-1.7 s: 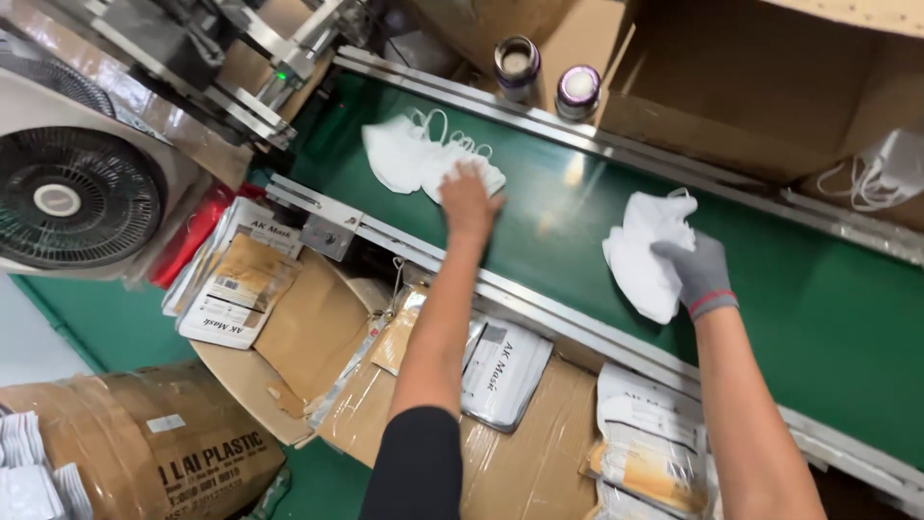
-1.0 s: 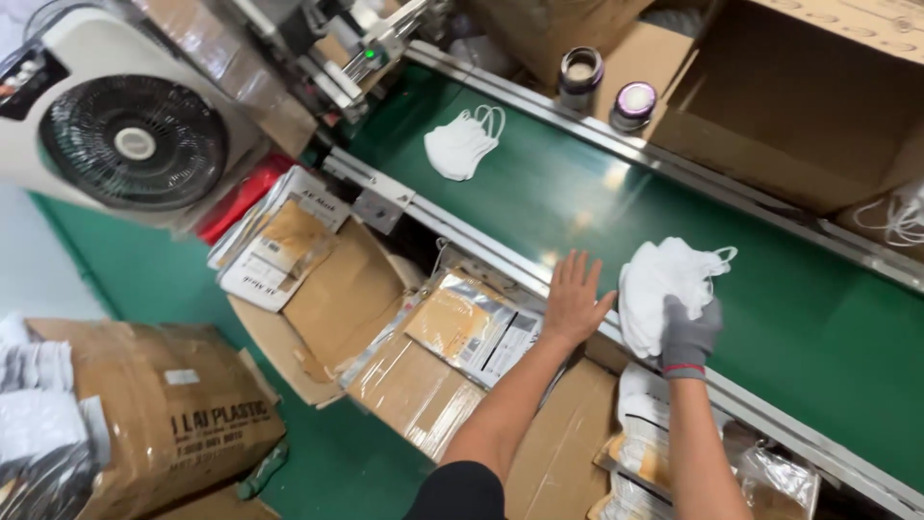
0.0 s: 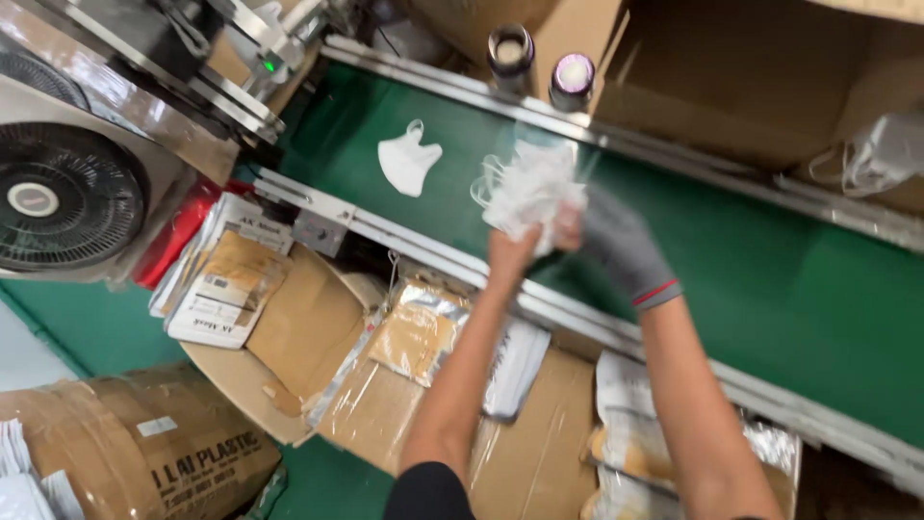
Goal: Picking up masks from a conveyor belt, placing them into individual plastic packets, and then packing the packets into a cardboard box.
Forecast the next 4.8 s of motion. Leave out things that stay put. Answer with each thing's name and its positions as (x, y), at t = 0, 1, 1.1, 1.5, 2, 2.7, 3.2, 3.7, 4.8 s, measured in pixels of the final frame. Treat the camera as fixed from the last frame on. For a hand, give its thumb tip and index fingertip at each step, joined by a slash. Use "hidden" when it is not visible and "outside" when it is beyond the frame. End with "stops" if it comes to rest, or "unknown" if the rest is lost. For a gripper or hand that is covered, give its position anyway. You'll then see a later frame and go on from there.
stack of white masks: (534, 192) (589, 251) (674, 214) (550, 347) (516, 370) hidden hidden hidden hidden
AK Mask plastic packet: (455, 344) (455, 344) (451, 341) (436, 350) (440, 343) (519, 329) (531, 374) (526, 449) (525, 474)
left hand: (545, 237)/(539, 214) (520, 316)/(505, 289) (488, 361)/(487, 356) (478, 360)/(477, 356) (485, 385)/(484, 373) (517, 403)/(541, 391) (543, 449)/(569, 439) (517, 418)/(499, 421) (508, 416)/(507, 421)
right hand: (575, 225)/(573, 193) (591, 264)/(612, 220) (706, 250)/(669, 201) (562, 353)/(573, 315) (533, 400)/(526, 377) (541, 392)/(548, 359) (562, 430)/(552, 404) outside/(607, 488) outside

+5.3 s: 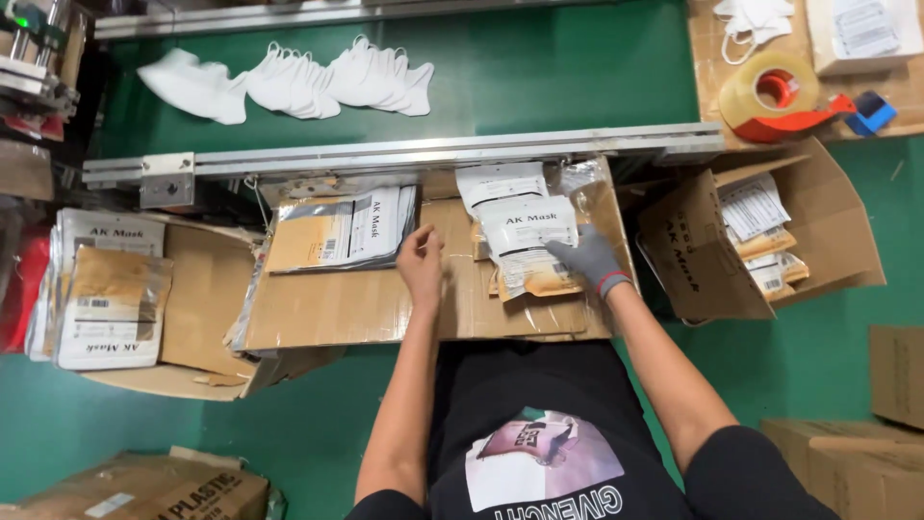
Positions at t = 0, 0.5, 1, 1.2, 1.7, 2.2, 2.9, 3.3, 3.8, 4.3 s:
stack of white masks: (380, 79) (380, 79) (377, 60) (429, 16) (431, 12) (430, 29) (465, 68) (462, 66) (460, 64) (453, 49)
AK Mask plastic packet: (531, 247) (555, 234) stops
left hand: (433, 233)/(431, 226) (476, 170)/(462, 144) (460, 118)/(453, 122) (351, 64)/(316, 59) (322, 55)/(281, 39) (408, 101)/(387, 97) (418, 107)/(386, 93) (416, 105)/(384, 92) (415, 105)/(384, 91) (383, 89)/(339, 53)
right hand: (549, 247)/(564, 230) (488, 136)/(496, 134) (397, 79)/(412, 70) (457, 48)/(461, 38) (454, 41)/(452, 29) (459, 63)/(456, 48) (485, 86)/(495, 67) stops

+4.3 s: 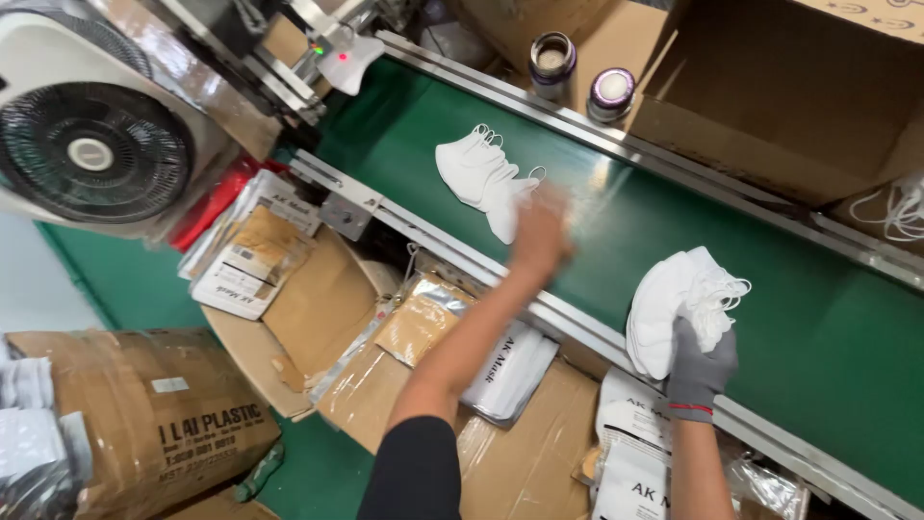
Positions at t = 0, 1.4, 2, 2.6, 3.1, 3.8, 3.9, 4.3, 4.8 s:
stack of white masks: (679, 309) (610, 274) (606, 323) (533, 369) (581, 425) hidden hidden hidden hidden
AK Mask plastic packet: (462, 344) (462, 344) (457, 332) (454, 340) (601, 336) (522, 462) (522, 447) (520, 501) (632, 476)
left hand: (576, 244)/(558, 192) (592, 303)/(596, 244) (489, 359)/(487, 353) (510, 375)/(509, 359) (582, 430)/(583, 414) (545, 435)/(549, 421) (501, 378)/(507, 375) (554, 470)/(545, 454) (580, 385)/(576, 385)
right hand: (681, 320)/(704, 305) (601, 300)/(629, 248) (609, 325)/(633, 302) (557, 363)/(549, 356) (608, 381)/(599, 371) (550, 443)/(550, 416) (600, 432)/(603, 413) (548, 458)/(556, 454) outside/(678, 486)

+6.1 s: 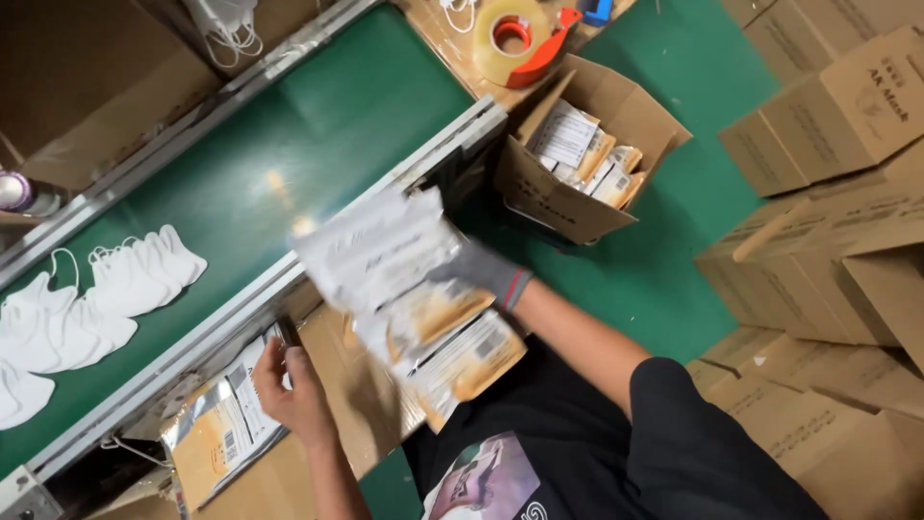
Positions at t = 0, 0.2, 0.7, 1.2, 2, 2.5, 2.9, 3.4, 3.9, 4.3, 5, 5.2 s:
bunch of filled mask packets: (411, 303) (448, 227) (441, 263) (421, 232) stops
small AK Mask cardboard box: (585, 152) (585, 152) (585, 152) (582, 161) (565, 167) (563, 152) (590, 126) (592, 136) (598, 143) (603, 125) (609, 96) (579, 145)
orange tape dispenser with roll: (517, 43) (517, 43) (517, 43) (517, 43) (517, 43) (517, 43) (517, 43) (517, 43) (554, 71) (621, 144) (617, 125) (615, 113)
left hand: (295, 352)/(275, 340) (299, 353)/(295, 341) (465, 304)/(399, 263) (554, 143)/(526, 107) (558, 146)/(524, 136) (596, 110)/(593, 85) (612, 96)/(588, 79) (609, 117)/(588, 96) (590, 60)/(553, 70) (626, 125)/(600, 141) (635, 105)/(608, 124) (634, 89)/(608, 107)
right hand: (428, 279)/(422, 246) (484, 215)/(461, 181) (436, 224)/(441, 188) (605, 137)/(613, 114) (656, 49)/(641, 50) (576, 199)/(564, 199) (662, 75)/(650, 74) (619, 123)/(609, 100) (613, 131)/(604, 111) (645, 100)/(639, 92) (629, 86)/(626, 88) (586, 127)/(587, 132)

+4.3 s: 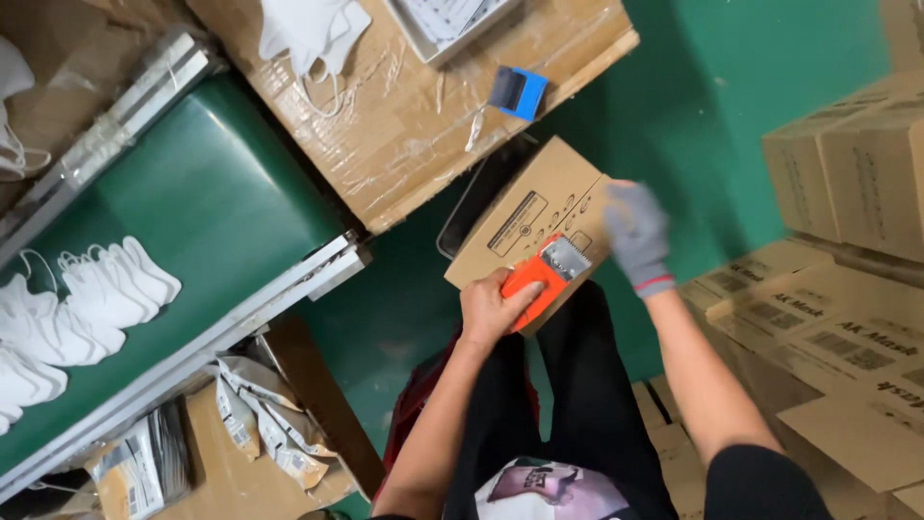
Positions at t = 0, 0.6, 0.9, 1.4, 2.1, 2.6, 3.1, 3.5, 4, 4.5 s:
small AK Mask cardboard box: (534, 231) (541, 205) (522, 216) (525, 207) (522, 223) (501, 221) (490, 256) (507, 231) (507, 231) (562, 256)
orange tape dispenser with roll: (541, 279) (558, 229) (566, 198) (571, 193) (480, 329) (442, 297) (442, 340) (417, 363) (380, 118) (366, 143)
blue stamp: (517, 92) (517, 92) (517, 92) (517, 92) (517, 92) (517, 92) (517, 92) (526, 127) (526, 45) (484, 53)
left hand: (537, 279)/(514, 272) (560, 246)/(527, 254) (570, 213)/(533, 226) (588, 212)/(554, 235) (514, 318)/(487, 329) (455, 292)/(444, 284) (457, 296)/(457, 314) (428, 349)/(432, 368) (443, 146)/(404, 117) (465, 272)/(473, 259)
right hand: (597, 212)/(594, 192) (610, 138)/(608, 137) (561, 153)/(566, 153) (590, 122)/(585, 120) (483, 225)/(488, 214) (478, 235)/(466, 210) (495, 214)/(489, 187) (520, 156)/(533, 100) (525, 67)/(546, 19) (620, 181)/(597, 190)

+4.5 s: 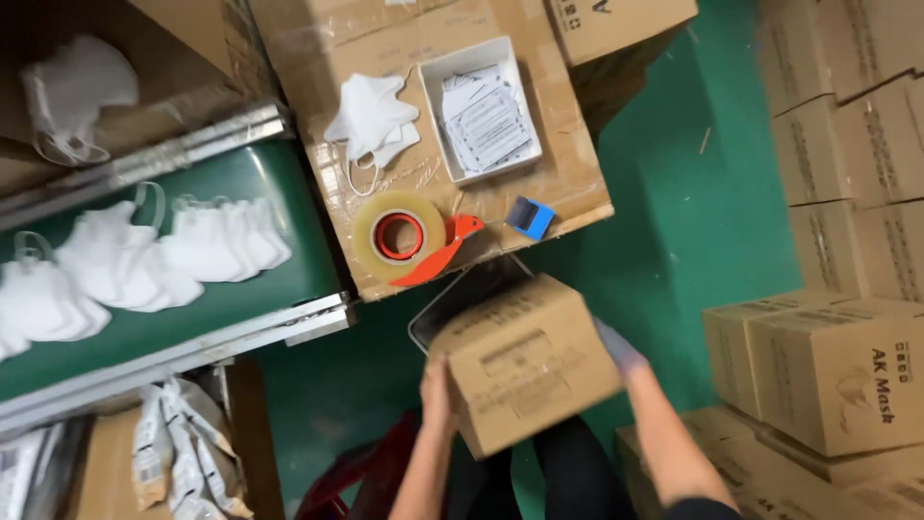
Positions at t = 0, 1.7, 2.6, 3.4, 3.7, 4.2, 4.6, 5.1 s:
small AK Mask cardboard box: (527, 364) (866, 180) (866, 180) hidden hidden hidden hidden hidden
empty AK Mask cardboard box: hidden hidden (681, 351) (553, 357) (567, 335) stops
stack of white masks: hidden hidden hidden (323, 164) (251, 190) (237, 202) outside (230, 260)
small bunch of white masks: (228, 238) (228, 238) (228, 238) (228, 238) (338, 178) (332, 181) (221, 246) (261, 258)
right hand: (585, 314)/(565, 317) (700, 386)/(679, 385) (674, 345)/(673, 341) (543, 306)/(590, 279) (351, 233)/(338, 179) (341, 197)/(339, 176) (220, 285)/(190, 270) (214, 260)/(234, 217)

